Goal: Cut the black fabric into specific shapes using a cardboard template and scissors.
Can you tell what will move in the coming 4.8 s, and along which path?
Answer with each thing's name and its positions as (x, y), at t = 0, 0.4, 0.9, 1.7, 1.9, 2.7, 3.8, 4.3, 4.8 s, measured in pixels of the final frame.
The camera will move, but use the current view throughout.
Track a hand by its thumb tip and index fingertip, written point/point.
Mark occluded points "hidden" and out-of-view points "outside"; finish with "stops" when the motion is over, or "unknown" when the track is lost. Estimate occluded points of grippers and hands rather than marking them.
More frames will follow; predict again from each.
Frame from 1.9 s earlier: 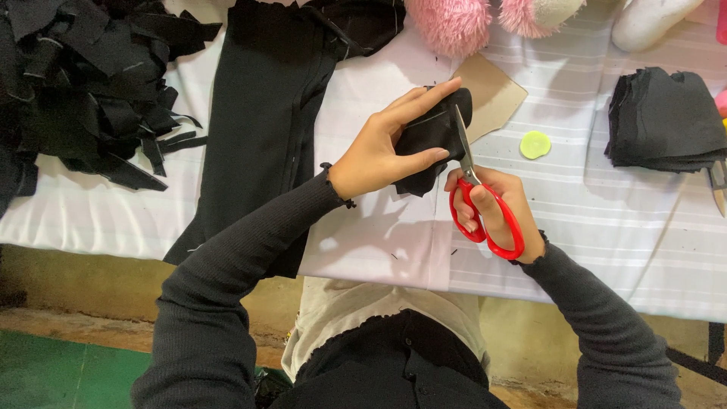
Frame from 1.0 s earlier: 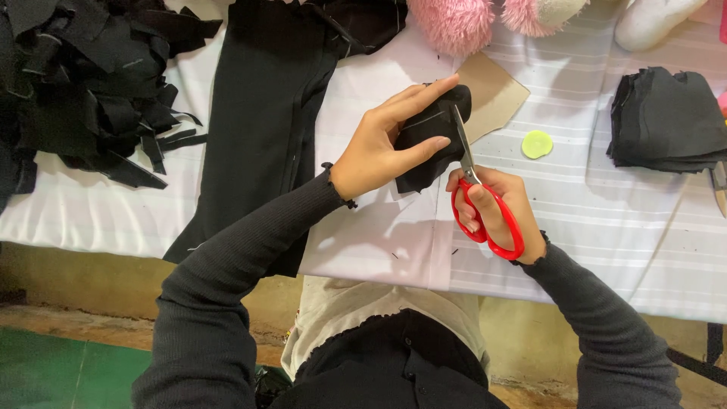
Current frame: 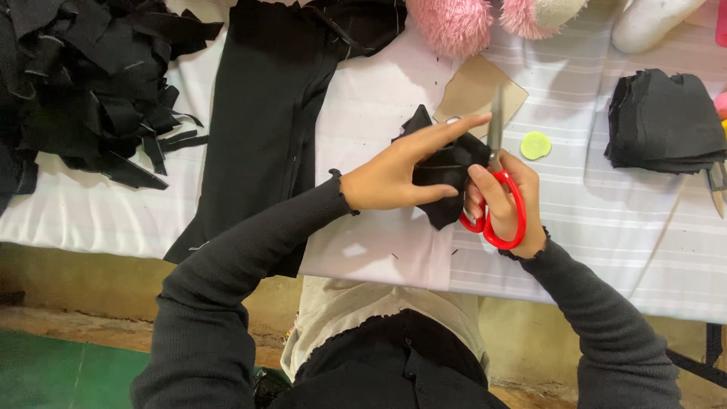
red-handled scissors: (494, 174) (519, 165) (513, 165) (495, 176) (477, 184) (477, 183) (481, 182) (481, 181) (505, 169)
small black fabric piece: (449, 170) (463, 166) (431, 156) (436, 134) (426, 118) (437, 129) stops
left hand: (459, 191)/(484, 116) (434, 172)/(426, 174) (429, 118)/(432, 107) (448, 152)/(465, 104) (441, 133)/(449, 79) (449, 148)/(457, 91) (450, 150)/(456, 94) (450, 149)/(455, 90) (440, 155)/(463, 98)
right hand: (477, 170)/(471, 173) (499, 159)/(493, 158) (498, 159)/(489, 154) (493, 169)/(464, 153) (477, 189)/(446, 180) (480, 184)/(440, 177) (477, 175)/(449, 197) (474, 175)/(453, 184) (501, 162)/(476, 137)

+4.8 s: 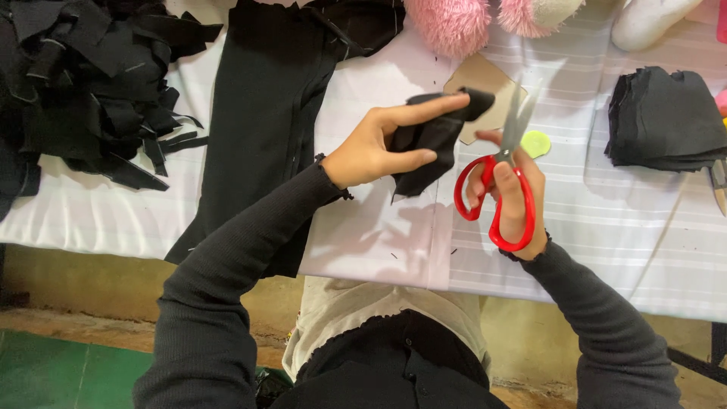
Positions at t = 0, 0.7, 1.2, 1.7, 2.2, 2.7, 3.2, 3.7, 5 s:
red-handled scissors: (504, 168) (524, 163) (499, 169) (461, 193) (480, 179) (475, 180) (498, 167) (495, 166) (466, 187)
small black fabric piece: (435, 127) (438, 139) (413, 134) (401, 101) (417, 106) (376, 90) (431, 164) (443, 161) (405, 111)
left hand: (439, 155)/(461, 98) (423, 121)/(429, 67) (438, 129)/(438, 96) (427, 112)/(435, 77) (425, 118)/(438, 78) (392, 88)/(396, 57) (444, 180)/(474, 171) (435, 162)/(464, 175) (433, 117)/(434, 81)
right hand: (500, 162)/(475, 137) (506, 153)/(498, 142) (483, 164)/(463, 152) (457, 195)/(438, 216) (467, 177)/(445, 175) (461, 173)/(467, 211) (479, 164)/(476, 158) (482, 163)/(476, 149) (466, 184)/(434, 189)

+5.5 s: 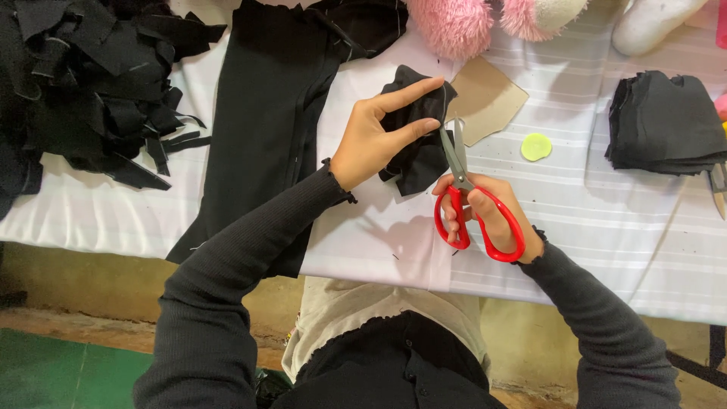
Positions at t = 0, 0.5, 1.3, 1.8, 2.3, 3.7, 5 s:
small black fabric piece: (415, 114) (420, 115) (425, 124) stops
left hand: (436, 123)/(442, 81) (444, 129)/(444, 79) (449, 139)/(449, 91) stops
right hand: (472, 192)/(437, 197) (471, 187)/(436, 188) (466, 186)/(437, 189) (467, 182)/(438, 192) (467, 180)/(438, 192) (462, 177)/(440, 190) (461, 178)/(445, 190)

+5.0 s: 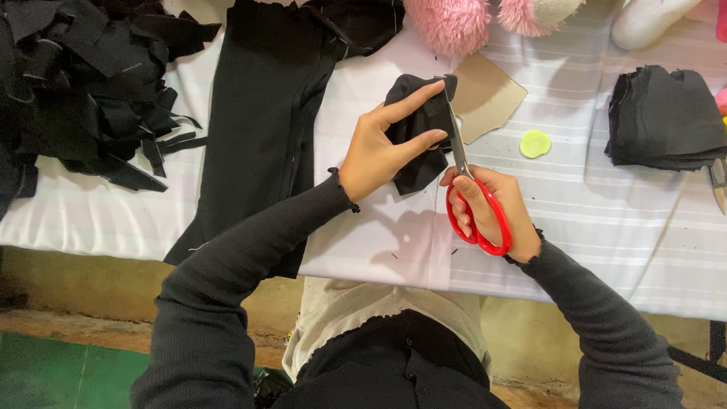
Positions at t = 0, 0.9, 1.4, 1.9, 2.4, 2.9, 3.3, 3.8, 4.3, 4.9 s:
small black fabric piece: (419, 119) (437, 134) (438, 134) (437, 134) (437, 134) (436, 135) (436, 136) (427, 134) (423, 132) (427, 139)
left hand: (445, 133)/(438, 78) (460, 159)/(456, 92) (459, 160)/(456, 91) (459, 160)/(455, 94) (459, 159)/(455, 93) (458, 161)/(454, 93) (456, 156)/(458, 98) (439, 132)/(450, 115) (439, 135)/(443, 84) (434, 145)/(458, 94)
right hand: (458, 175)/(442, 187) (476, 180)/(446, 192) (475, 173)/(450, 192) (473, 171)/(450, 189) (469, 169)/(448, 189) (471, 170)/(451, 191) (477, 180)/(445, 189) (467, 184)/(442, 193) (466, 190)/(441, 195) (462, 190)/(440, 193)

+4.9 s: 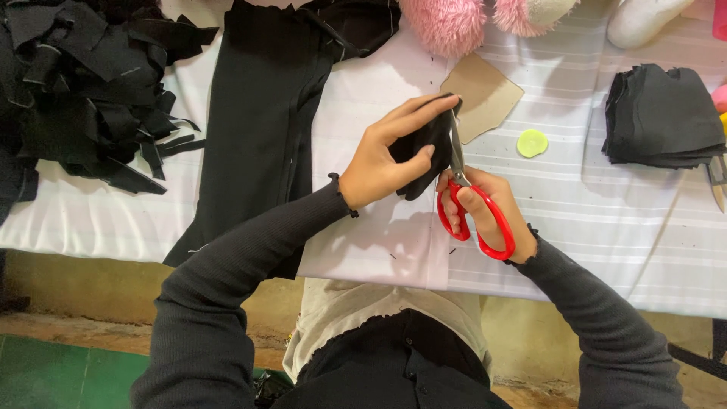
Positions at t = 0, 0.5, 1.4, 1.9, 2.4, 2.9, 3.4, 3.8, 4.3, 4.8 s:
small black fabric piece: (424, 140) (430, 144) (429, 144) (429, 144) (427, 145) (429, 148) (428, 154) (424, 153) stops
left hand: (431, 146)/(453, 95) (436, 153)/(453, 92) (438, 152)/(451, 89) (439, 151)/(451, 89) (440, 153)/(454, 90) (440, 155)/(454, 91) (437, 137)/(445, 126) (431, 124)/(434, 95) (437, 129)/(438, 123) (436, 128)/(431, 124)

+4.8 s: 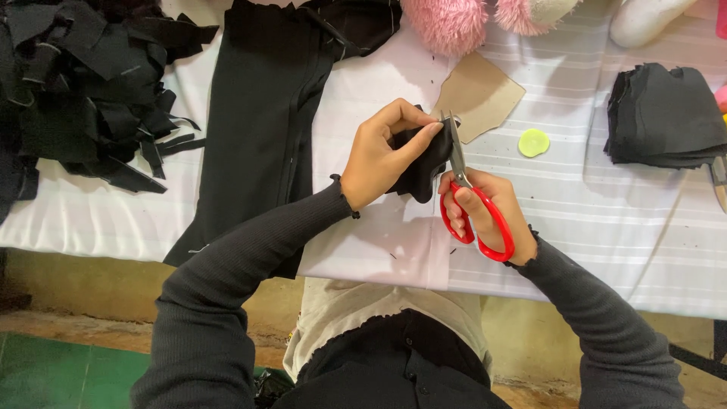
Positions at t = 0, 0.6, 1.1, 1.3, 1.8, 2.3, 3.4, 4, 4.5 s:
red-handled scissors: (466, 190) (467, 189) (466, 188) (466, 188) (473, 182) (455, 200) (441, 195) stops
small black fabric piece: (421, 155) (423, 155) (422, 155) (422, 155) (421, 153) (432, 165) (589, 182) (670, 105) (669, 107)
left hand: (436, 127)/(432, 123) (437, 128)/(432, 124) (435, 125)/(432, 122) (436, 124)/(433, 122) (435, 123)/(434, 119) (431, 127)/(437, 124) (445, 165)/(449, 133) (440, 162)/(444, 125) (441, 163)/(449, 126)
right hand: (456, 189)/(440, 196) (458, 184)/(442, 195) (457, 182)/(441, 196) (457, 181)/(442, 196) (452, 177)/(449, 167) (469, 171)/(454, 159) (632, 182)/(624, 179) (679, 107)/(671, 105) (696, 131)/(671, 115)

